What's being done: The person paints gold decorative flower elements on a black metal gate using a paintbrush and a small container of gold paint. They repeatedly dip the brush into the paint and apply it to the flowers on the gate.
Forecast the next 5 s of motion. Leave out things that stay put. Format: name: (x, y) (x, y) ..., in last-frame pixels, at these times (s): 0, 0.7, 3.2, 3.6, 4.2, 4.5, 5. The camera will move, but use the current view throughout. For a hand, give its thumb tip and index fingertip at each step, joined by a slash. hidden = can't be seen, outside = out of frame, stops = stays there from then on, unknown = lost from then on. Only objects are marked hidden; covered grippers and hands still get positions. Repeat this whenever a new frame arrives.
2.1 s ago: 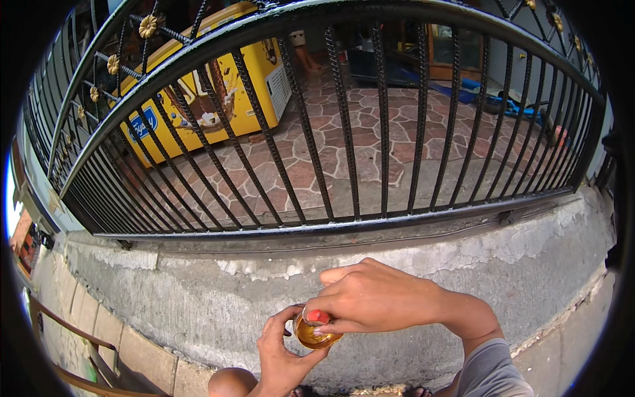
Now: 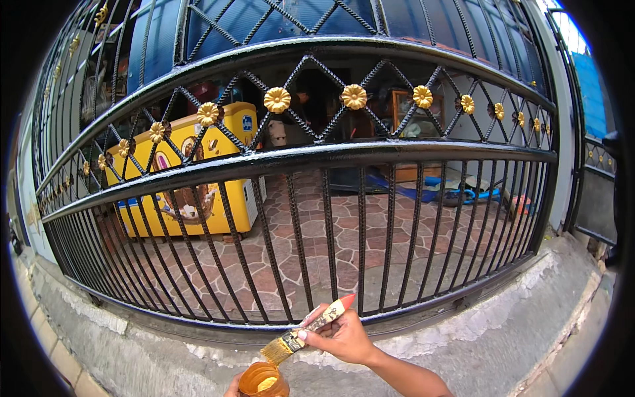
paintbrush with red-tipped wooden handle: (309, 328) (300, 324) (318, 273) (339, 272) (434, 248) (444, 141) (402, 101)
small plastic cup of gold paint: (264, 383) (257, 372) hidden hidden (338, 290) (308, 283) (306, 291)
right hand: (300, 335)/(300, 327) (293, 328)/(297, 324) (320, 268)/(318, 267) (345, 263)/(341, 264) (441, 239)/(441, 241) (447, 136)/(447, 140) (392, 93)/(407, 94)

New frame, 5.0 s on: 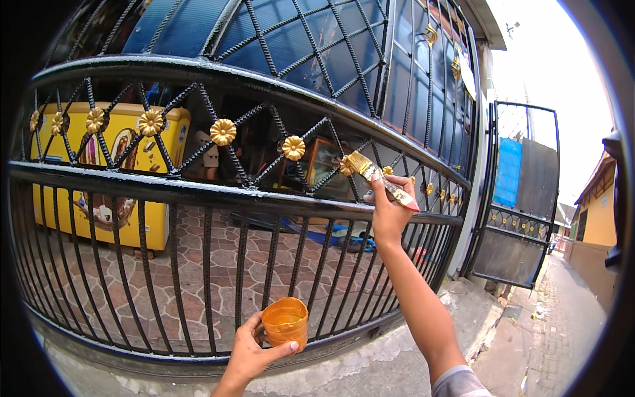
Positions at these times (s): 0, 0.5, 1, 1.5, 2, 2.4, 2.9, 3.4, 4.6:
paintbrush with red-tipped wooden handle: (382, 182) (384, 176) (387, 174) (393, 172) (391, 168) (390, 170) (386, 169) (380, 177) (383, 169)
right hand: (379, 175)/(386, 177) (379, 174)/(388, 176) (378, 174)/(386, 174) (385, 170)/(392, 170) (383, 166)/(390, 165) (380, 167)/(387, 167) (374, 169)/(383, 167) (373, 176)/(380, 174) (378, 163)/(383, 161)

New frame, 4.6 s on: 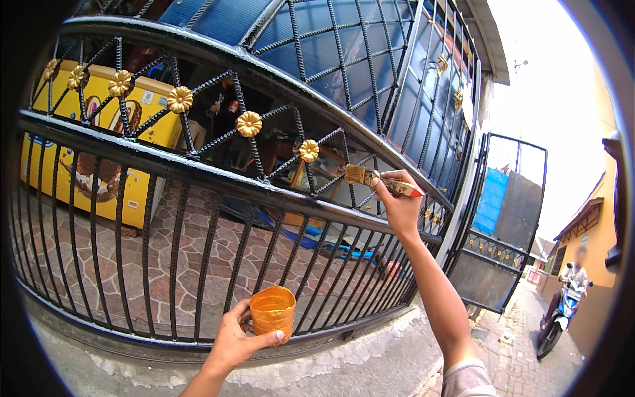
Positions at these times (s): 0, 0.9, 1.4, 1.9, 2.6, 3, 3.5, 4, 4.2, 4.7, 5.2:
paintbrush with red-tipped wooden handle: (383, 183) (385, 183) (383, 183) (384, 181) (375, 185) (384, 187) (392, 184) (384, 190) (386, 188) (383, 192) (384, 198)
right hand: (380, 176)/(384, 175) (382, 178)/(386, 177) (382, 179)/(387, 177) (378, 179)/(382, 177) (373, 188)/(376, 182) (381, 186)/(387, 184) (384, 181)/(388, 181) (381, 186)/(385, 185) (383, 184)/(387, 185) (380, 190)/(387, 190) (376, 195)/(384, 195)

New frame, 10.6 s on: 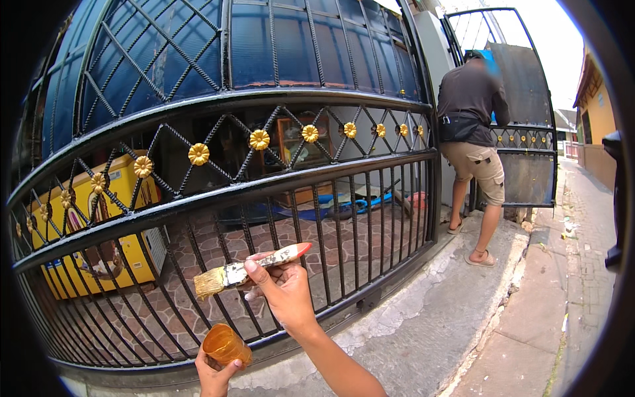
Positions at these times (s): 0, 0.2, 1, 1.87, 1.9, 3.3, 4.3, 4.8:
paintbrush with red-tipped wooden handle: (251, 268) (264, 259) (232, 273) (102, 260) (100, 263) (183, 272) (172, 279) (172, 278)
small plastic cup of gold paint: (227, 347) (234, 351) (194, 339) (164, 354) (163, 353) (171, 340) (128, 322) (129, 321)
left hand: (240, 361)/(221, 338) (249, 365)/(228, 344) (201, 355)/(188, 332) (159, 373)/(165, 337) (158, 372)/(163, 337) (170, 354)/(163, 327) (119, 332)/(120, 311) (120, 330)/(121, 310)
right hand: (248, 263)/(246, 259) (264, 251)/(257, 252) (230, 266)/(226, 266) (90, 249)/(108, 251) (89, 251)/(106, 252) (179, 268)/(180, 262) (167, 274)/(170, 270) (168, 274)/(171, 268)

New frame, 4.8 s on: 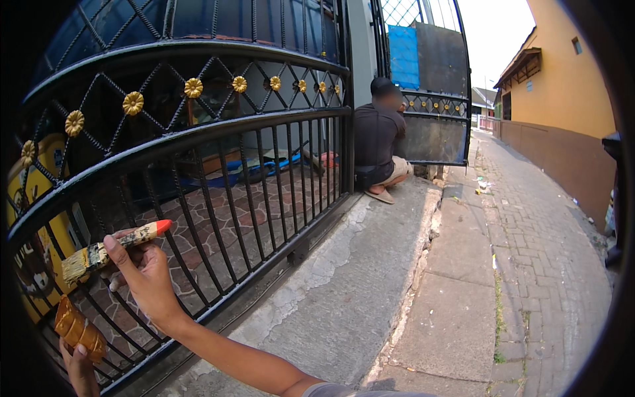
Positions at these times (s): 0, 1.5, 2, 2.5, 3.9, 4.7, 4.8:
paintbrush with red-tipped wooden handle: (113, 248) (116, 250) (116, 250) hidden (124, 258) (136, 366) (144, 379)
small plastic cup of gold paint: (79, 330) (84, 329) (84, 330) (84, 330) (115, 335) (169, 396) outside
left hand: (75, 343)/(68, 320) (81, 343)/(73, 320) (82, 343)/(75, 322) (81, 343)/(73, 322) (128, 353)/(113, 324) outside/(148, 383) outside/(147, 385)

